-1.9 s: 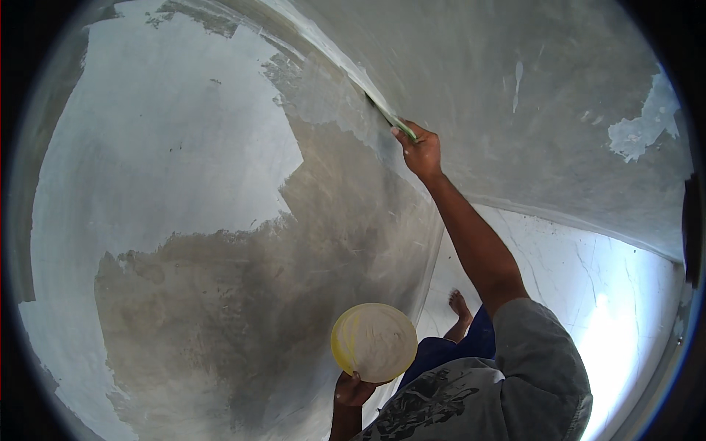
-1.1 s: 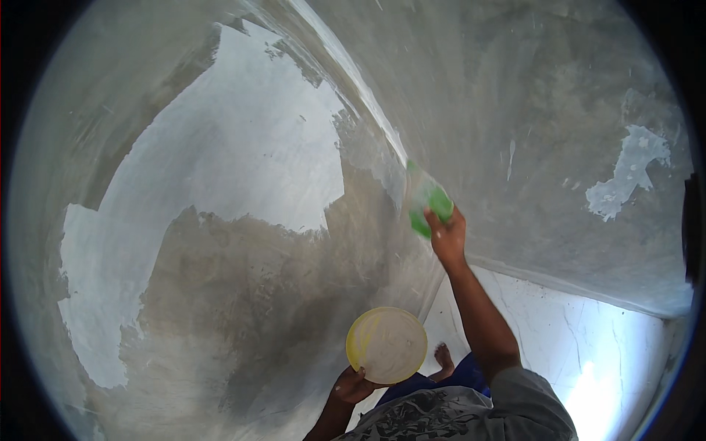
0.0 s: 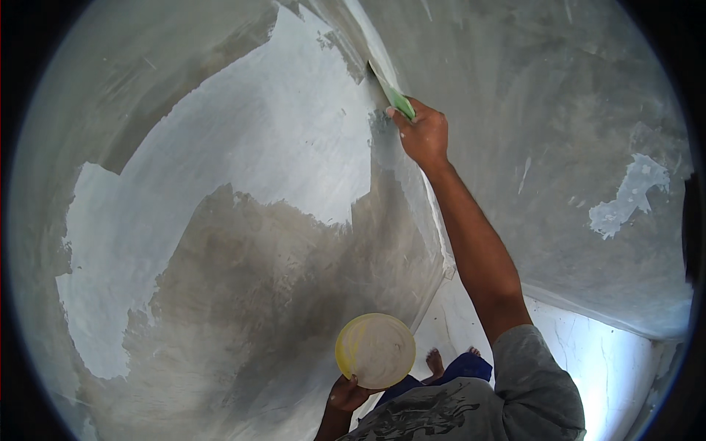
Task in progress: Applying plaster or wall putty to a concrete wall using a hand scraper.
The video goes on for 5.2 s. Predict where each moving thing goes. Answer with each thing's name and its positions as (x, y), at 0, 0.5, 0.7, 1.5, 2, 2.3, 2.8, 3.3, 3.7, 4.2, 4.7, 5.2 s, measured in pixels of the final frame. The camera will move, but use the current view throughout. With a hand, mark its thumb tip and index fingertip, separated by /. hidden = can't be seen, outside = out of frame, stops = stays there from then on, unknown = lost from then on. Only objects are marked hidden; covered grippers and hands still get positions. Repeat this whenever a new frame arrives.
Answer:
green plastic scraper: (392, 93) (415, 147) (369, 130) (380, 185) (384, 163) (405, 90) (400, 262) (491, 311) (521, 327) (549, 337) (551, 337) (561, 328)
yellow bowl of putty: (375, 351) (387, 335) (382, 344) (369, 353) (367, 357) (375, 356) (378, 354) (388, 360) (423, 373) (450, 388) (457, 386) (461, 380)
left hand: (354, 374)/(371, 355) (363, 362)/(381, 342) (359, 368)/(376, 348) (349, 376)/(366, 356) (347, 378)/(364, 359) (351, 379)/(368, 361) (355, 375)/(373, 357) (368, 384)/(384, 363) (405, 402)/(418, 376) (434, 418)/(450, 394) (441, 413)/(454, 388) unknown
right hand: (391, 112)/(397, 102) (404, 160)/(408, 151) (371, 157)/(378, 141) (388, 195)/(391, 183) (389, 171)/(394, 159) (408, 104)/(414, 96) (408, 273)/(409, 265) (500, 318)/(501, 304) (531, 330)/(531, 314) (558, 344)/(558, 328) (560, 341)/(559, 323) (570, 334)/(571, 315)

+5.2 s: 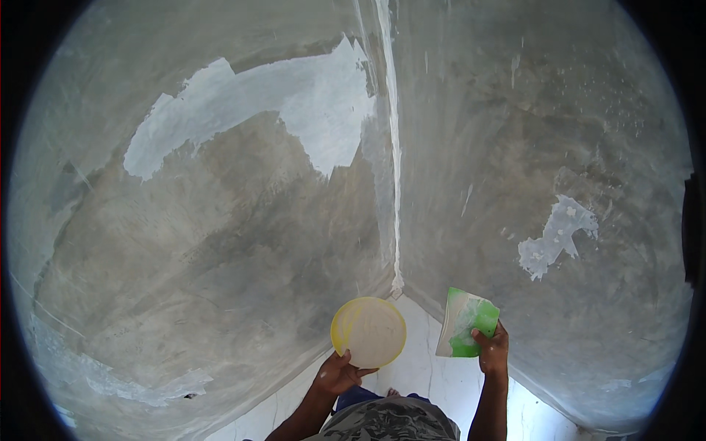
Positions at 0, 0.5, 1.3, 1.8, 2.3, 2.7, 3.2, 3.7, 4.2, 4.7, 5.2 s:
green plastic scraper: (467, 324) (458, 337) (461, 345) (460, 351) (454, 360) (433, 343) (423, 342) (408, 364) (421, 339) (426, 344) (422, 350)
yellow bowl of putty: (367, 335) (372, 332) (375, 335) (382, 345) (388, 356) (389, 355) (393, 362) (393, 359) stops
right hand: (473, 331)/(478, 317) (468, 341)/(472, 329) (470, 349)/(474, 341) (470, 356)/(472, 346) (466, 364)/(467, 354) (447, 350)/(446, 338) (433, 341)/(433, 329) (418, 360)/(413, 346) (430, 334)/(432, 322) (435, 341)/(434, 330) (431, 347)/(429, 336)

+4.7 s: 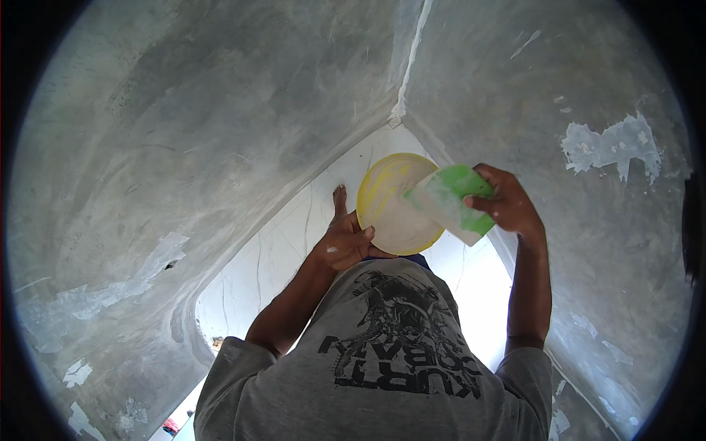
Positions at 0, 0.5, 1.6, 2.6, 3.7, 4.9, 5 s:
green plastic scraper: (452, 202) (444, 208) (420, 225) (428, 161) (387, 103) (384, 114) (386, 110)
yellow bowl of putty: (402, 204) (403, 207) (405, 191) (356, 179) (311, 182) (307, 185) (301, 188)
left hand: (372, 224)/(390, 210) (372, 223)/(390, 211) (380, 222)/(391, 202) (325, 184)/(346, 182) (287, 186)/(299, 180) (284, 188)/(296, 183) (280, 191)/(290, 186)
right hand: (465, 202)/(464, 185) (456, 208)/(455, 190) (435, 216)/(430, 199) (440, 167)/(442, 154) (386, 106)/(387, 107) (384, 117)/(383, 117) (386, 112)/(385, 114)

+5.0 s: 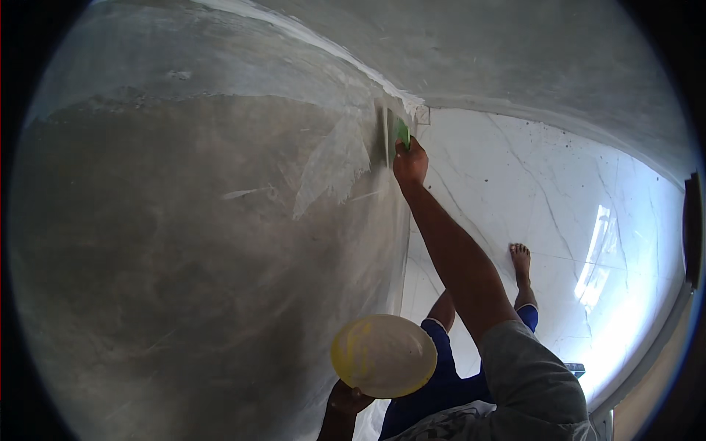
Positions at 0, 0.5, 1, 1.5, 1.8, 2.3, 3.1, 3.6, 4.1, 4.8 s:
green plastic scraper: (397, 136) (404, 149) (388, 147) (400, 162) (398, 111) (411, 114) (405, 157) (399, 172) (380, 161) (388, 123)
yellow bowl of putty: (384, 356) (388, 345) (392, 344) (386, 343) (390, 341) (392, 337) (396, 337) (397, 337) (397, 338) (418, 352)
left hand: (360, 390)/(370, 361) (362, 380)/(373, 351) (366, 381)/(378, 351) (358, 380)/(371, 350) (365, 376)/(377, 346) (367, 366)/(378, 339) (368, 371)/(380, 343) (370, 370)/(382, 343) (370, 370)/(382, 344) (404, 390)/(409, 358)
right hand: (399, 139)/(402, 139) (407, 149)/(405, 147) (387, 150)/(388, 149) (401, 164)/(402, 158) (398, 120)/(403, 115) (413, 114)/(413, 112) (403, 164)/(403, 160) (402, 179)/(401, 176) (378, 170)/(379, 166) (389, 135)/(389, 130)

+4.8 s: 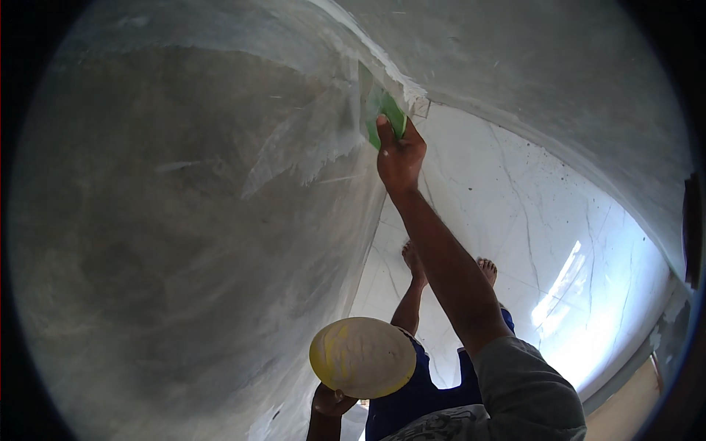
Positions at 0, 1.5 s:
green plastic scraper: (381, 108) (470, 200)
yellow bowl of putty: (363, 357) (426, 222)
left hand: (342, 394)/(353, 361) (414, 244)/(420, 227)
right hand: (378, 122)/(380, 116) (480, 199)/(476, 181)

